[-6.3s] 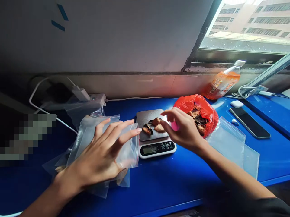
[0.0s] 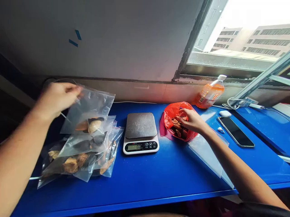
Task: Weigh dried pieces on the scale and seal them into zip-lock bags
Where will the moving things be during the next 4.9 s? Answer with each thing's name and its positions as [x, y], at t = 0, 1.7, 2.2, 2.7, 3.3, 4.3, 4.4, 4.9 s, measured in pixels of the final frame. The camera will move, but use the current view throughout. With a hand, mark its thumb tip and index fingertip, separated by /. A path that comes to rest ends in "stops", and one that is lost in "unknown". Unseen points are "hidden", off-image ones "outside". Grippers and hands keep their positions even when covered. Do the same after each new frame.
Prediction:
clear zip-lock bag: [90, 112] [96, 118] stops
large lobed dried piece: hidden hidden hidden [186, 112] [145, 118] [142, 113] [143, 111] [138, 118]
right hand: [179, 118]/[180, 117] [178, 127]/[176, 123] [178, 128]/[178, 125] [187, 116]/[185, 114] [148, 118]/[146, 118] [143, 115]/[145, 110] [146, 112]/[149, 108] [153, 115]/[153, 115]

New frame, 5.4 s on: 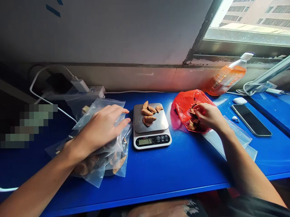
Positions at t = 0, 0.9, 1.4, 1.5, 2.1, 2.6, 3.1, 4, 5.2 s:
small dried fragment: [159, 108] [159, 108] [159, 108] [159, 108] [158, 105] [157, 103] [175, 97] hidden hidden
left hand: [128, 119]/[129, 113] [155, 111]/[157, 107] [160, 106]/[159, 109] [153, 112]/[153, 115] [159, 106]/[156, 109] [157, 95]/[158, 97] [173, 99]/[176, 102] [156, 95]/[157, 95] [139, 107]/[141, 103]
right hand: [196, 111]/[195, 113] [191, 112]/[191, 111] [191, 112]/[189, 112] [191, 112]/[189, 112] [191, 113]/[189, 113] [192, 113]/[189, 113] [192, 112]/[190, 113] [191, 114]/[192, 115] [203, 105]/[203, 100]

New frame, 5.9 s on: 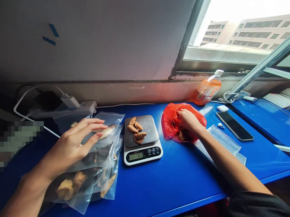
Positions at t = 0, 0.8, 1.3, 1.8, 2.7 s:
curved brown dried piece: [140, 137] [143, 139] [108, 118] hidden hidden
left hand: [102, 133]/[107, 129] [143, 139]/[142, 139] [108, 114]/[110, 113] [196, 132]/[195, 137] [159, 113]/[159, 110]
right hand: [180, 118]/[178, 120] [181, 120]/[177, 122] [183, 113]/[182, 113] [192, 122]/[187, 120] [189, 113]/[191, 114]

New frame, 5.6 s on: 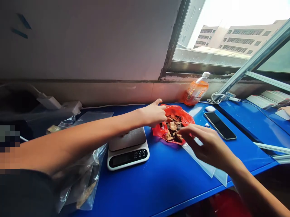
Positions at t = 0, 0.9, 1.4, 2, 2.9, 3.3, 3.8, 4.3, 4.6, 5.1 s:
red plastic bag of dried pieces: [173, 124] [174, 124] [179, 125] [179, 125] [176, 124] [175, 129] [178, 133] [179, 128] stops
flat tan dried piece: hidden hidden hidden hidden hidden [177, 137] [136, 137] stops
left hand: [157, 120]/[159, 124] [164, 127]/[156, 124] [159, 120]/[160, 122] [165, 121]/[166, 121] [162, 123]/[164, 126] [159, 124]/[163, 125] [161, 121]/[162, 124] [154, 132]/[156, 131] [118, 127]/[122, 126] [130, 129]/[131, 130]

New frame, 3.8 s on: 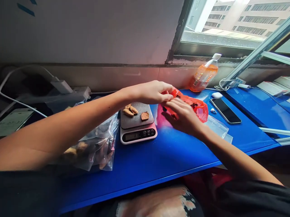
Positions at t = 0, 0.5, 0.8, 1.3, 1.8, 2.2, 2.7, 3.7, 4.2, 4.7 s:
left hand: [169, 100]/[169, 104] [163, 109]/[164, 109] [129, 106]/[131, 106] [139, 109]/[139, 111] [143, 116]/[143, 116] [189, 114]/[189, 117] [181, 101]/[185, 99] [194, 102]/[193, 102] [197, 101]/[193, 104] [195, 104]/[191, 106]
right hand: [163, 115]/[157, 108] [205, 116]/[205, 110] [206, 121]/[202, 119] [202, 122]/[199, 122] [203, 120]/[200, 118] [191, 104]/[189, 103] [195, 101]/[189, 102] [210, 107]/[208, 102] [204, 112]/[204, 105] [202, 103]/[203, 92]

